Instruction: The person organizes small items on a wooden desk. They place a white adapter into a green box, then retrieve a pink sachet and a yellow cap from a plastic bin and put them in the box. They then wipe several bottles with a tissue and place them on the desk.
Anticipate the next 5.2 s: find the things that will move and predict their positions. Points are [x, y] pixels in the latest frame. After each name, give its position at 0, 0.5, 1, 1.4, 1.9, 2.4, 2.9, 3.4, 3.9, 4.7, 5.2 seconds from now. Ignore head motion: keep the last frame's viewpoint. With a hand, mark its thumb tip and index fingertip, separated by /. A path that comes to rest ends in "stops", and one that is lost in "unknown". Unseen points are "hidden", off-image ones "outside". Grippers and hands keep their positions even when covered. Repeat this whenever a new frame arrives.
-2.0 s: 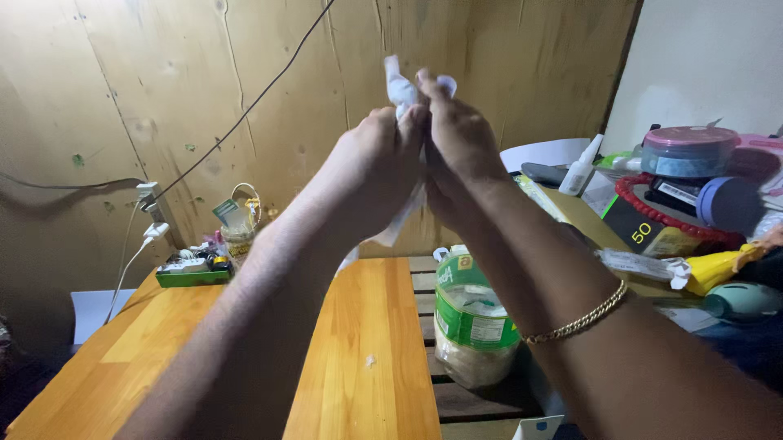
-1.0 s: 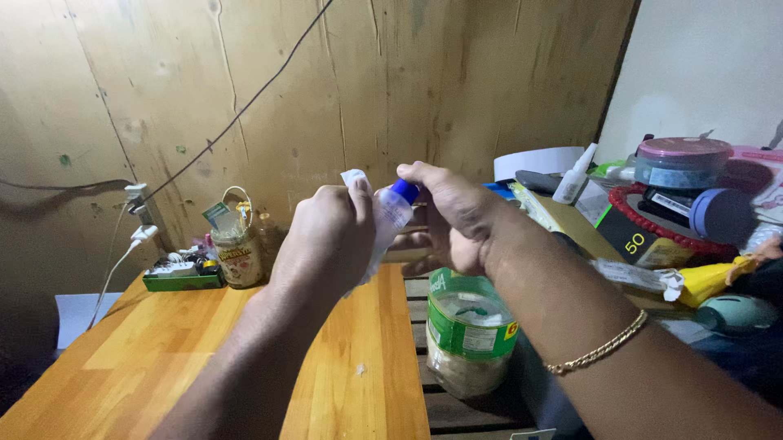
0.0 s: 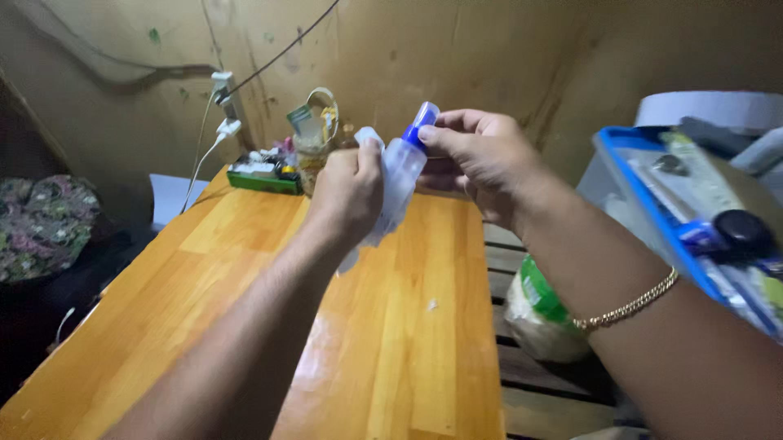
white tissue: [377, 183] [342, 154] [362, 136] [374, 154] [374, 164] [381, 161] [450, 155] [519, 177] [597, 134] [690, 110] [709, 106]
clear spray bottle with blue cap: [404, 165] [340, 135] [364, 127] [397, 155] [393, 172] [398, 167] stops
left hand: [372, 135]/[381, 171] [335, 125]/[348, 160] [364, 134]/[366, 156] [373, 145]/[376, 168] [373, 156]/[376, 178] [378, 151]/[382, 170] [452, 134]/[451, 157] [522, 148]/[517, 176] [603, 103]/[585, 141] [711, 73]/[670, 118] [727, 70]/[684, 114]
right hand: [427, 129]/[422, 129] [362, 138]/[364, 131] [383, 135]/[388, 125] [410, 165]/[415, 153] [401, 182]/[407, 169] [404, 177]/[416, 161] [476, 142]/[486, 133] [543, 145]/[555, 131] [638, 120]/[636, 110] outside outside

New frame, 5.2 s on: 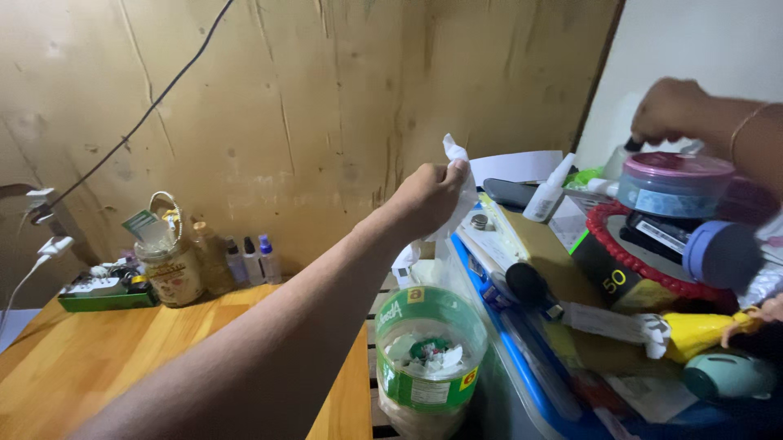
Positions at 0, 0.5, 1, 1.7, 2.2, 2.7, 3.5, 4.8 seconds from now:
white tissue: [465, 187] [450, 206] [365, 302] [241, 338] [250, 373] [230, 275] [153, 326] [205, 306]
labeled spray bottle with black cap: [621, 163] [597, 54] [307, 255] [116, 336] [195, 304] [145, 300] outside [72, 297]
left hand: [461, 162]/[455, 193] [432, 147]/[462, 186] [305, 244]/[340, 250] [182, 280]/[251, 304] [217, 316]/[253, 296] [221, 264]/[233, 277] [89, 244]/[128, 250] [182, 254]/[206, 268]
right hand: [639, 138]/[647, 137] [640, 69]/[639, 75] [338, 184]/[351, 190] [211, 215]/[208, 233] [266, 205]/[269, 224] [242, 203]/[227, 228] [76, 344]/[110, 368] [183, 296]/[203, 291]

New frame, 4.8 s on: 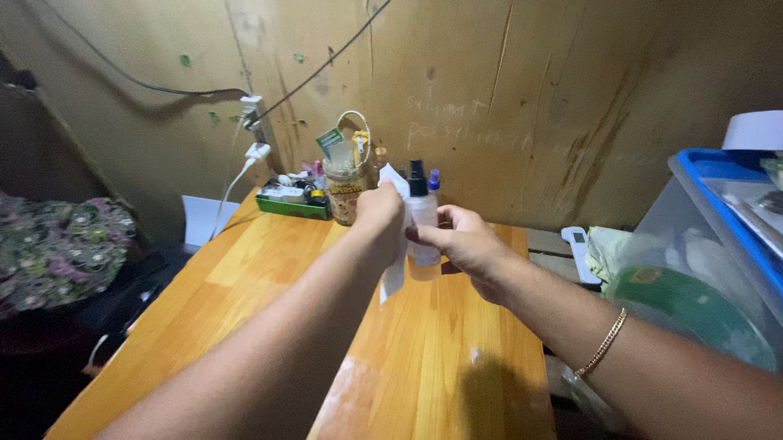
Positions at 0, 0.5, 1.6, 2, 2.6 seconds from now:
white tissue: [396, 238] [414, 218] [415, 229] [421, 230] [458, 232]
labeled spray bottle with black cap: [422, 227] [447, 173] [442, 190] [447, 181] [447, 181]
left hand: [384, 180]/[398, 199] [404, 188]/[418, 206] [403, 200]/[418, 216] [408, 197]/[424, 216] [446, 188]/[466, 209]
right hand: [413, 230]/[420, 227] [451, 208]/[459, 201] [453, 218]/[457, 216] [453, 227]/[458, 224] [480, 205]/[483, 196]

